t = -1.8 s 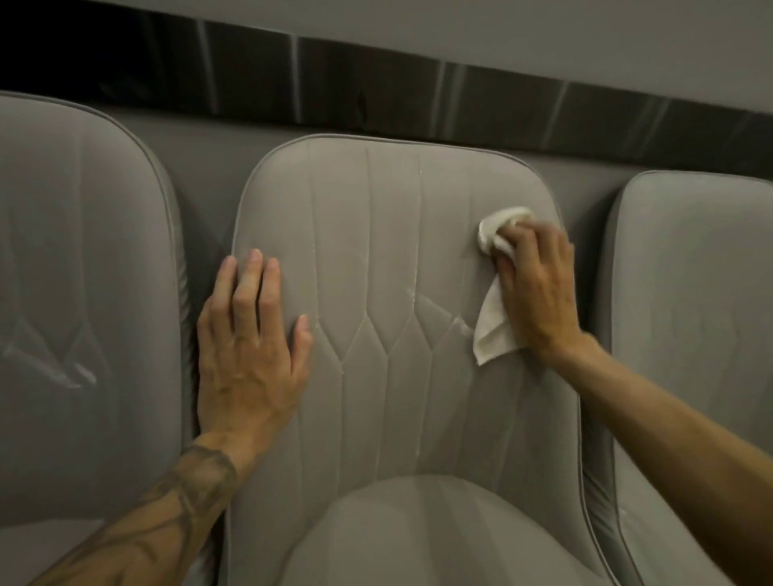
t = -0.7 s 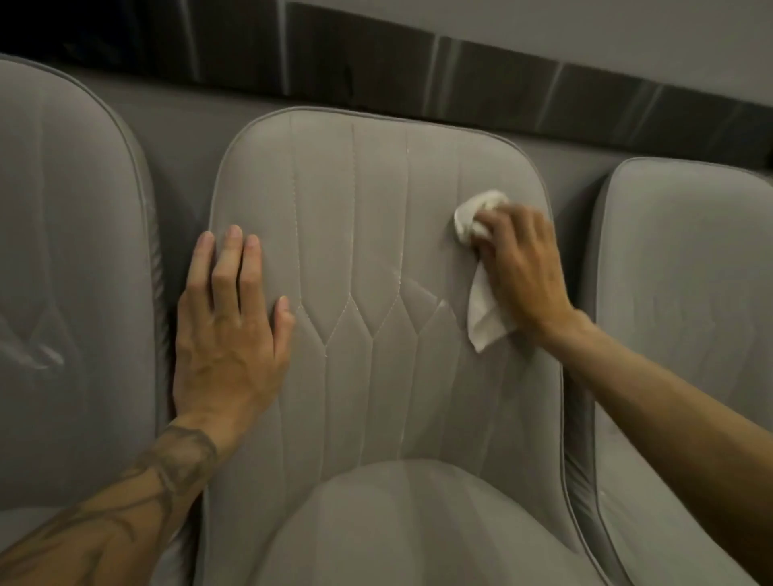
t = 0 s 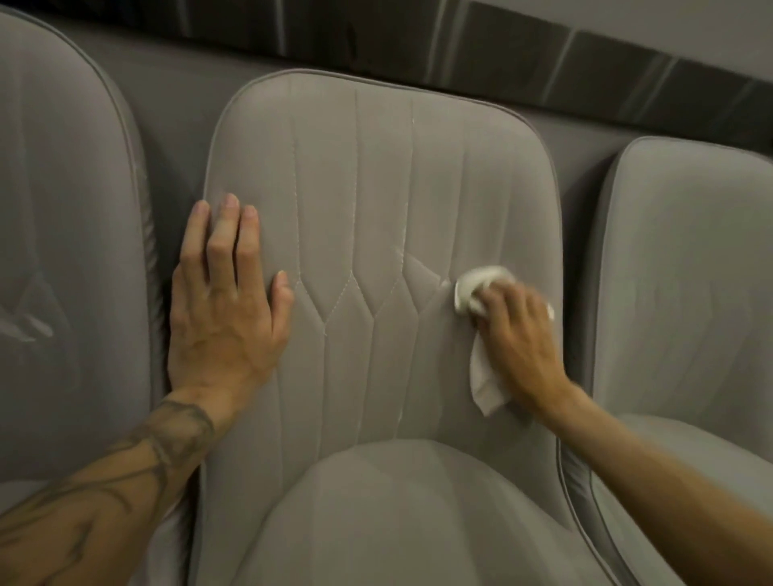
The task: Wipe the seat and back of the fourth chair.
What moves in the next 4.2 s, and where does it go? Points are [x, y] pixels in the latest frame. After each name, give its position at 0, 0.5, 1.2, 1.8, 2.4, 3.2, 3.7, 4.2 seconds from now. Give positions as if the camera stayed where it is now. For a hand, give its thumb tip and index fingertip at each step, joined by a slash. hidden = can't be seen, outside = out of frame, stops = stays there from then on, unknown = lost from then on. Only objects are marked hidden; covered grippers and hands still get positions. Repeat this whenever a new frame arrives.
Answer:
white cleaning cloth: [473, 292] [452, 376] [471, 222] [466, 127] [437, 212] [443, 141] [433, 196] [416, 268]
right hand: [482, 311]/[485, 289] [469, 396]/[461, 368] [476, 242]/[484, 221] [465, 139]/[478, 131] [441, 229]/[451, 214] [444, 150]/[456, 143] [437, 211]/[445, 204] [421, 285]/[425, 270]

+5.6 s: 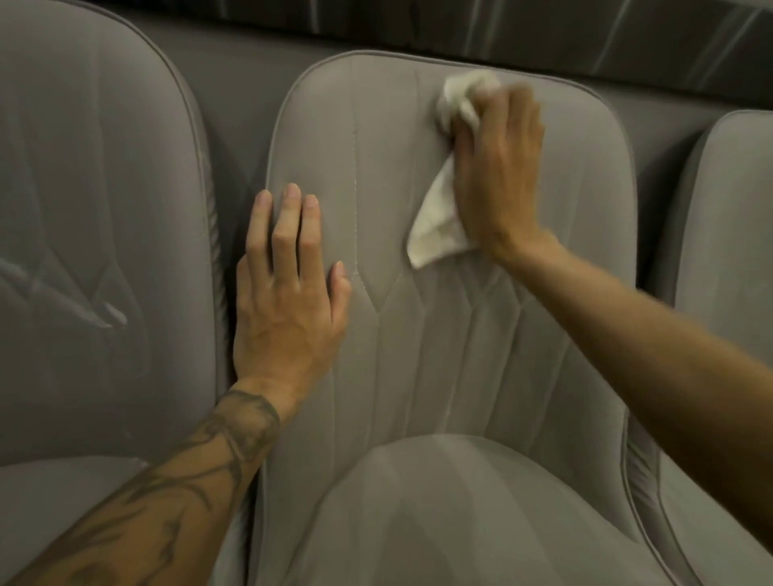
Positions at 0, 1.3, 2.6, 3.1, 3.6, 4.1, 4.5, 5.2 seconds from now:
white cleaning cloth: [459, 104] [415, 373] [422, 128] [403, 173] [396, 151] [367, 207] [362, 123] [273, 172]
left hand: [328, 261]/[295, 199] [328, 263]/[297, 199] [325, 262]/[295, 200] [328, 261]/[298, 197] [328, 260]/[301, 198] [324, 258]/[302, 195] [318, 259]/[303, 197] [240, 257]/[234, 202]
right hand: [465, 119]/[475, 108] [419, 384]/[423, 362] [429, 155]/[438, 137] [411, 192]/[417, 180] [405, 177]/[410, 159] [376, 229]/[379, 213] [371, 149]/[376, 134] [286, 186]/[288, 169]

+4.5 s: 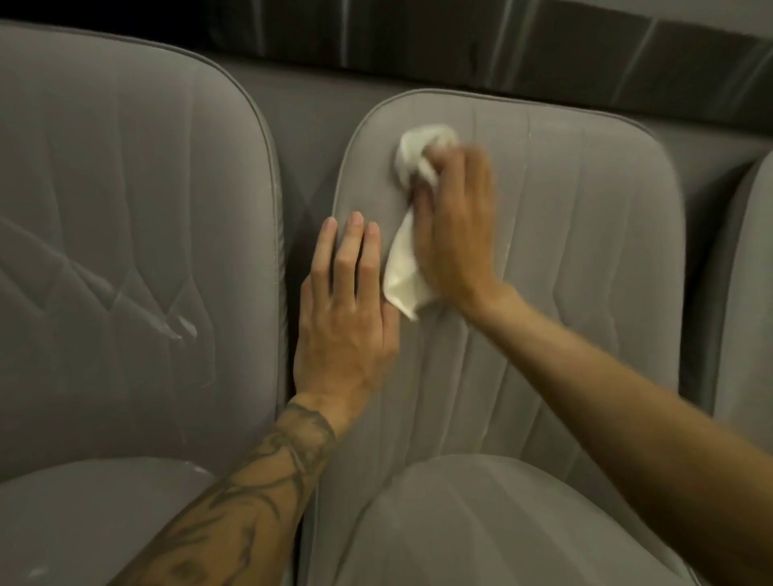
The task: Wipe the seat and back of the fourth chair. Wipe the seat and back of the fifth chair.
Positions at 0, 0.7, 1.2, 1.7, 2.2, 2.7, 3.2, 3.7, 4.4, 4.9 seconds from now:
white cleaning cloth: [418, 158] [337, 204] [349, 285] [323, 305] [319, 446] [304, 567] [345, 560] outside outside outside
left hand: [371, 284]/[361, 226] [300, 281]/[296, 229] [300, 289]/[296, 232] [276, 357]/[261, 296] [275, 356]/[262, 296] [276, 365]/[260, 302] [275, 523]/[265, 448] outside outside outside
right hand: [425, 182]/[429, 168] [348, 217]/[350, 201] [354, 301]/[356, 286] [333, 321]/[332, 299] [325, 466]/[323, 443] [311, 579]/[317, 567] [359, 561]/[365, 558] outside outside outside

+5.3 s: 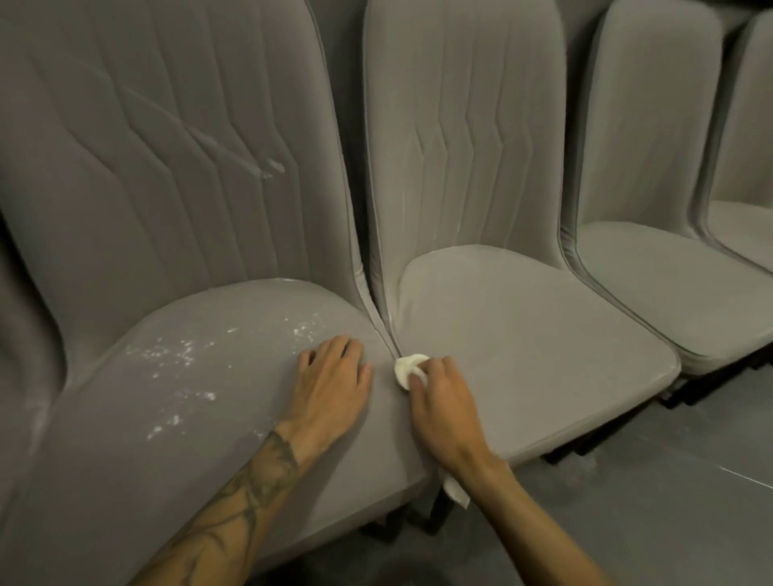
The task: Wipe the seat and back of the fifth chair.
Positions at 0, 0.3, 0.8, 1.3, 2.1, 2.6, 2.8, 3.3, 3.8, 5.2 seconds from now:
white cleaning cloth: [408, 371] [369, 352] [337, 313] [270, 320] [297, 330] [306, 348] [303, 338] [306, 323] [286, 319] [233, 342]
left hand: [365, 359]/[359, 358] [252, 377]/[250, 372] [113, 381]/[115, 369] stops
right hand: [417, 376]/[420, 380] [380, 360]/[384, 358] [342, 318]/[350, 319] [277, 323]/[287, 322] [284, 280]/[292, 290] [294, 316]/[312, 308] [293, 303]/[310, 298] [305, 303]/[320, 295] [293, 295]/[308, 294] [234, 324]/[253, 319]

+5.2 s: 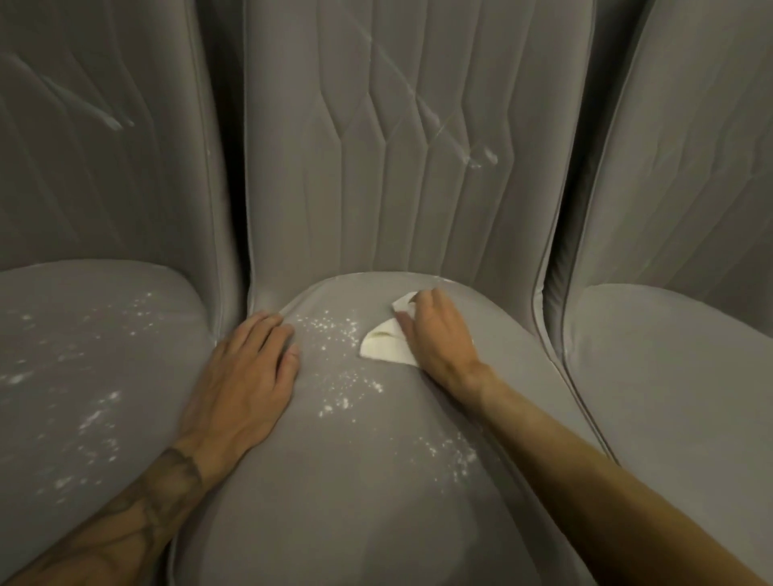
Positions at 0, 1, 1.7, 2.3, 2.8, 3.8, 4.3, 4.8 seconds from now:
white cleaning cloth: [395, 333] [379, 341] [440, 318] [374, 320] [346, 322] [296, 372] [271, 392] [267, 404]
left hand: [291, 348]/[288, 337] [288, 349]/[285, 334] [267, 356]/[268, 341] [262, 354]/[265, 340] [256, 354]/[261, 336] [258, 351]/[262, 331] [212, 371]/[218, 353] [200, 386]/[214, 349]
right hand: [402, 315]/[419, 314] [388, 316]/[402, 314] [460, 298]/[471, 302] [385, 313]/[398, 314] [355, 298]/[373, 302] [285, 342]/[305, 337] [265, 357]/[286, 346] [263, 366]/[287, 356]

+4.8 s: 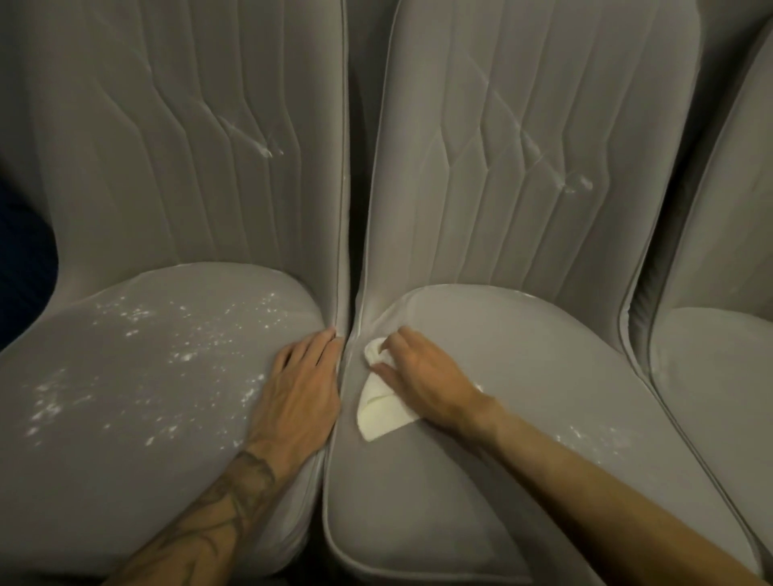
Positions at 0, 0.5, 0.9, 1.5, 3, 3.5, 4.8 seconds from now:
white cleaning cloth: [379, 394] [426, 368] [411, 380] [506, 378] [568, 368] [558, 385] [598, 416]
left hand: [326, 373]/[331, 343] [341, 365]/[346, 348] [340, 366]/[342, 346] [338, 366]/[340, 350] [343, 366]/[341, 349] stops
right hand: [378, 360]/[394, 354] [433, 340]/[447, 341] [421, 351]/[436, 349] [524, 350]/[540, 358] [586, 344]/[597, 354] [569, 363]/[583, 369] [612, 392]/[625, 399]

